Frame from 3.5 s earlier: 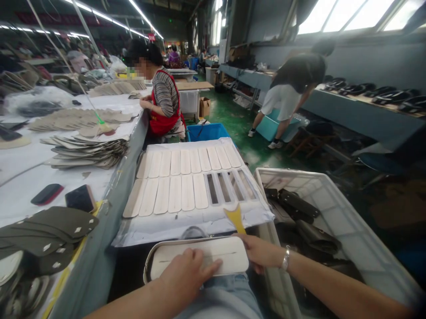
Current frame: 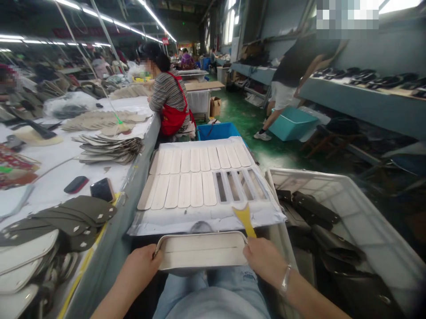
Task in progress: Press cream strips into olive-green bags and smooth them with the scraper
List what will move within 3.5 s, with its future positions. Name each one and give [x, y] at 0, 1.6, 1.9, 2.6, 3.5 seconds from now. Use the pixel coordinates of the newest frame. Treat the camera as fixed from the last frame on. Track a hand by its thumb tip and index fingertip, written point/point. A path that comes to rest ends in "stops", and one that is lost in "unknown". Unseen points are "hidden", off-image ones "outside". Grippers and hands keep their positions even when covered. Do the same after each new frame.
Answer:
olive-green bag with cream strip: [202, 251] [211, 251] [213, 251] [215, 250] [217, 250]
right hand: [249, 246]/[251, 253] [255, 249]/[250, 256] [251, 247]/[253, 255] [178, 263]/[168, 258] [180, 264]/[166, 254]

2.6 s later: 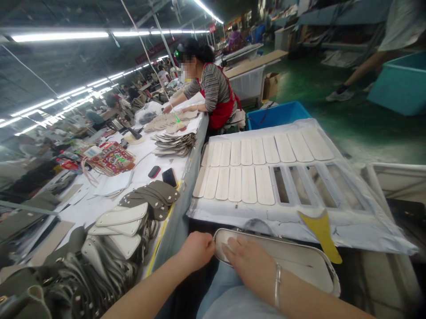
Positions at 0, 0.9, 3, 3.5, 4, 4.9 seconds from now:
olive-green bag with cream strip: [278, 261] [281, 262] [280, 261] [278, 258] [273, 259] [259, 258]
left hand: [212, 243]/[210, 253] [219, 244]/[215, 250] [219, 236]/[212, 246] [224, 239]/[213, 246] [245, 246]/[244, 241] [314, 303]/[317, 284]

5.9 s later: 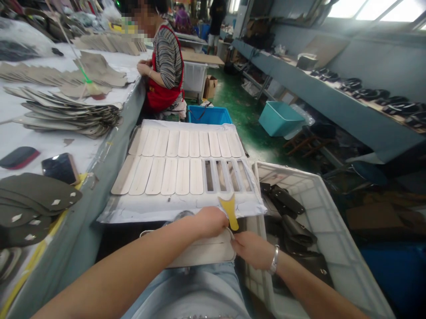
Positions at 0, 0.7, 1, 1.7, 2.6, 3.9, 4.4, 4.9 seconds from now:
left hand: [222, 227]/[223, 231] [222, 241]/[222, 232] [222, 240]/[222, 231] [128, 225]/[137, 218] [195, 232]/[207, 225] [186, 237]/[198, 234] [161, 237]/[178, 233] [152, 240]/[170, 230]
right hand: [233, 241]/[239, 252] [230, 239]/[238, 255] [233, 239]/[237, 254] [223, 240]/[224, 231] [229, 232]/[224, 223] [212, 234]/[204, 230] [190, 230]/[186, 232] [166, 231]/[167, 237]

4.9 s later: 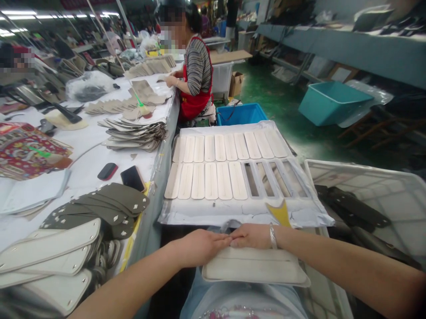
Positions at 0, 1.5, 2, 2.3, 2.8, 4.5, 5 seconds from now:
olive-green bag with cream strip: [253, 264] [249, 260] [244, 258] [244, 258] [243, 254] [247, 250] [246, 250]
left hand: [218, 252]/[234, 244] [284, 305]/[287, 289] [292, 296]/[291, 300] [291, 294]/[291, 300] [285, 284]/[285, 290] [235, 269]/[233, 268] [212, 272]/[212, 275]
right hand: [230, 245]/[228, 249] [332, 298]/[317, 276] [322, 299]/[317, 300] [321, 296]/[314, 298] [304, 282]/[317, 300] [246, 267]/[240, 284] unknown

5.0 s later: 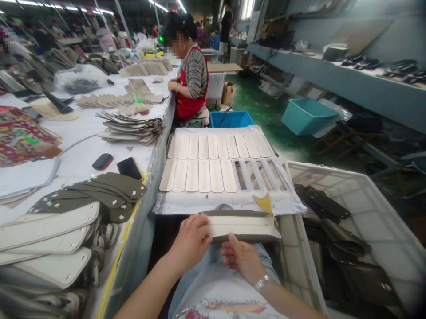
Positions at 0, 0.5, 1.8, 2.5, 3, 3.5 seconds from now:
olive-green bag with cream strip: [237, 227] [238, 228] [232, 238] stops
yellow scraper: [264, 205] [264, 205] [264, 205] [304, 193] [339, 205] [406, 228]
left hand: [210, 239]/[210, 241] [202, 239]/[204, 240] [268, 256]/[262, 219] [281, 239]/[265, 203] unknown

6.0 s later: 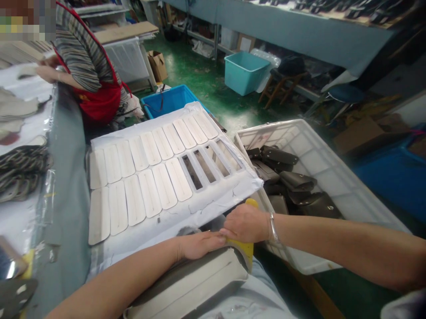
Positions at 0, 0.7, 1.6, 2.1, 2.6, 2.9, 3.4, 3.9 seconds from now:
olive-green bag with cream strip: [190, 285] [192, 289] [190, 277] [181, 276] [181, 283] [180, 285] [177, 286] [176, 288]
yellow scraper: [246, 242] [254, 248] [292, 274] [279, 290] [271, 283] [267, 285] [260, 287] [251, 281]
left hand: [226, 239]/[230, 251] [238, 247]/[244, 250] [239, 253]/[235, 247] [234, 284]/[226, 235] [227, 287]/[240, 239] [222, 290]/[240, 244] [240, 317]/[235, 243] [250, 306]/[228, 237]
right hand: [222, 231]/[232, 231] [231, 237]/[239, 237] [282, 271]/[279, 272] [270, 288]/[262, 279] [256, 278]/[260, 281] [254, 280]/[258, 284] [248, 276]/[248, 280] [237, 268]/[236, 271]

